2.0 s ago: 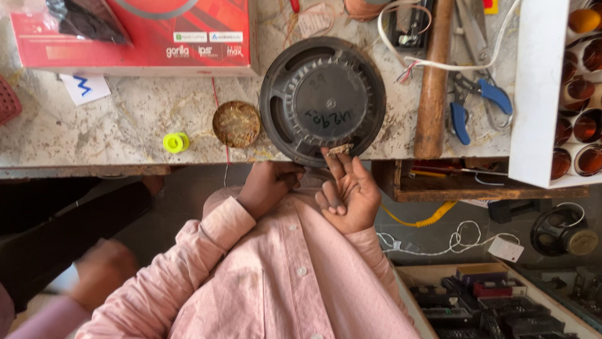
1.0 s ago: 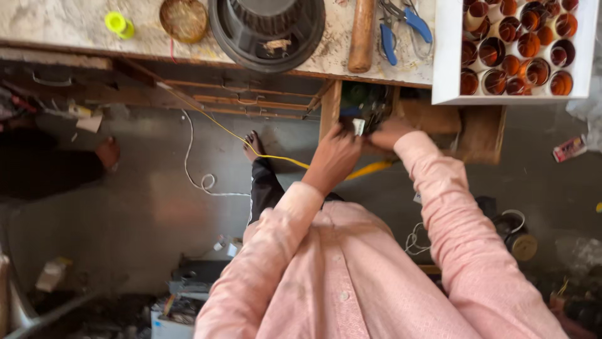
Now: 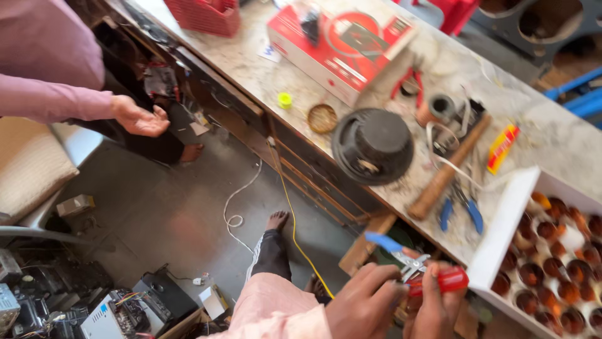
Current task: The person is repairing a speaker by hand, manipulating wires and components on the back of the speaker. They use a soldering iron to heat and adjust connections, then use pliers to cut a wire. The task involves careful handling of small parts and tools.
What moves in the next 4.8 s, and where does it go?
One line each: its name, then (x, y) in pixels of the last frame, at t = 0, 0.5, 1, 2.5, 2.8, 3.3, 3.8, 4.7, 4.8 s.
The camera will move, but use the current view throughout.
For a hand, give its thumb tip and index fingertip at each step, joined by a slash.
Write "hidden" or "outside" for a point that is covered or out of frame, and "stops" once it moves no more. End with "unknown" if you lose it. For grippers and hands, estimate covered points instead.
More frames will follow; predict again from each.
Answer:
red-handled screwdriver: (437, 281) (247, 9) (262, 12) (262, 12) hidden hidden hidden hidden hidden
small blue-handled wire cutter: (397, 252) (323, 129) (258, 18) stops
left hand: (398, 300)/(403, 287) (227, 150)/(221, 137) (213, 145)/(213, 142) (333, 181)/(347, 182) (338, 188)/(353, 187) (344, 188)/(355, 181) (342, 187)/(355, 179) (339, 192)/(355, 184) (337, 192)/(354, 183)
right hand: (429, 268)/(434, 262) outside (251, 7)/(255, 0) (368, 217)/(372, 217) (369, 238)/(371, 238) (385, 265)/(386, 264) (379, 260)/(380, 259) stops

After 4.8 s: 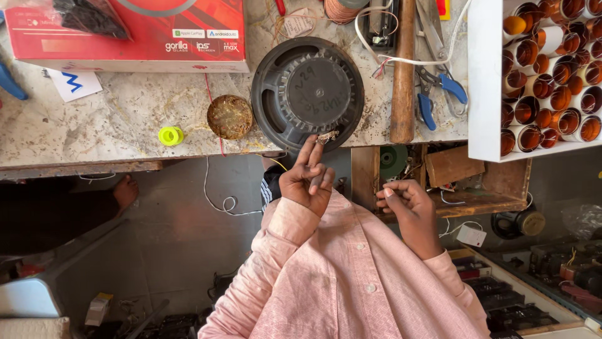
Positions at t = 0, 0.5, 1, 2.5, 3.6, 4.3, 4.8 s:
left hand: (312, 171)/(314, 137) (311, 174)/(316, 138) (312, 174)/(320, 138) (313, 177)/(332, 145) (305, 181)/(332, 150) (302, 162)/(317, 127) (300, 159)/(312, 123)
right hand: (389, 192)/(387, 188) (362, 179)/(362, 172) (326, 141)/(328, 138) (328, 149)/(336, 147) (330, 149)/(334, 146) (382, 187)/(385, 183) (401, 200)/(402, 195)

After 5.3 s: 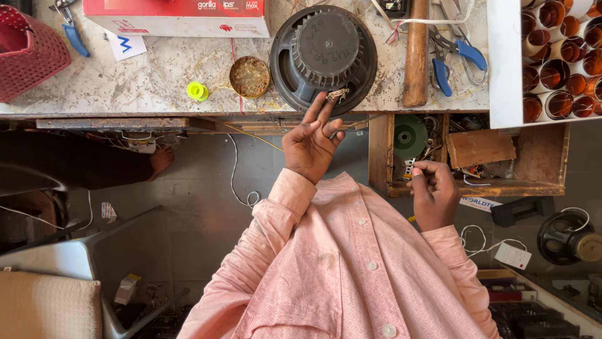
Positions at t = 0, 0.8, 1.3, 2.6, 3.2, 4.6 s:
round tin of flux: (250, 76) (250, 76) (250, 76) (250, 76) (250, 76) (256, 103)
left hand: (312, 125)/(325, 94) (313, 122)/(326, 93) (315, 123)/(325, 92) (304, 156)/(319, 130) (293, 179)/(303, 161) (268, 117)/(245, 72)
right hand: (415, 170)/(417, 166) (416, 171)/(418, 167) (414, 171)/(417, 167) (413, 184)/(417, 180) (403, 185)/(408, 196) (272, 114)/(267, 86)

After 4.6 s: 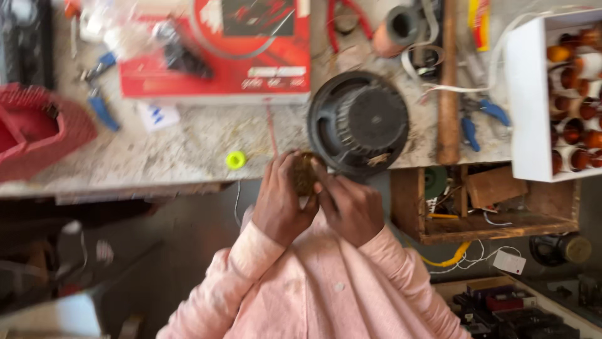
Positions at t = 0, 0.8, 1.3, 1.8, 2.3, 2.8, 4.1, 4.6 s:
round tin of flux: (303, 174) (293, 138) (293, 138) (293, 138) (293, 138) (293, 138) (290, 136) (296, 140)
left hand: (316, 187)/(297, 151) (361, 183)/(370, 166) (373, 170)/(372, 162) (369, 169)/(372, 160) (365, 171)/(363, 165) (364, 169)/(362, 163) (291, 140)/(286, 97) (307, 148)/(288, 96)
right hand: (320, 185)/(315, 159) (412, 188)/(387, 174) (402, 185)/(380, 172) (405, 180)/(387, 167) (395, 179)/(376, 165) (388, 178)/(381, 162) (303, 184)/(309, 176) (399, 205)/(422, 192)

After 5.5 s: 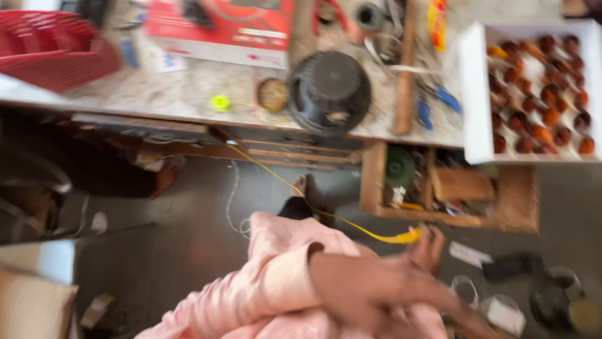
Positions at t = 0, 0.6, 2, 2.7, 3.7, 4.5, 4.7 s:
neon yellow solder spool: (220, 103) (221, 102) (308, 138) (313, 135) (314, 135) (318, 129) (317, 130)
yellow soldering iron: (412, 235) (507, 192) (414, 143) (408, 160) (395, 162) stops
left hand: (391, 334)/(426, 324) (238, 101)/(213, 90) (323, 137)/(318, 137) (328, 132)/(321, 133) (325, 130)/(316, 131) stops
right hand: (411, 238)/(422, 217) (512, 193)/(523, 186) (446, 146)/(431, 157) (433, 150)/(424, 160) (417, 151)/(408, 158) (429, 146)/(408, 159) (426, 148)/(410, 158)

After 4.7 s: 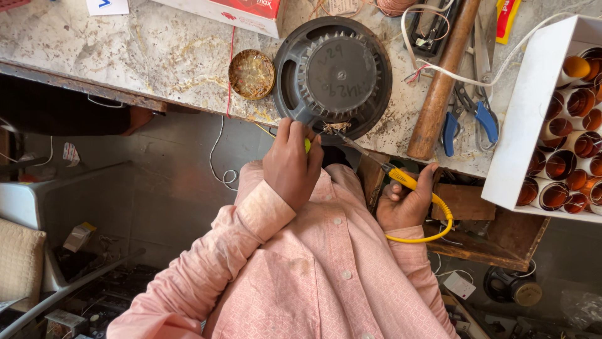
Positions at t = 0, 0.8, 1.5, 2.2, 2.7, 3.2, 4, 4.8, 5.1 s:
neon yellow solder spool: (307, 144) (306, 145) (307, 145) (312, 142) (313, 141) (308, 151) (327, 162) stops
yellow soldering iron: (398, 175) (397, 175) (398, 175) (401, 176) (404, 177) (401, 174) (412, 178) (405, 176) (405, 177)
left hand: (318, 139)/(308, 136) (319, 138)/(307, 137) (320, 138)/(309, 137) (324, 137)/(315, 135) (326, 136)/(316, 133) (320, 147)/(313, 147) (334, 149)/(327, 147) (321, 138)/(315, 149) (322, 139)/(316, 149)
right hand: (439, 166)/(415, 172) (434, 166)/(412, 172) (434, 166)/(414, 170) (444, 171)/(416, 175) (454, 176)/(426, 176) (448, 168)/(414, 173) (464, 177)/(428, 179) (454, 173)/(418, 176) (453, 174)/(419, 177)

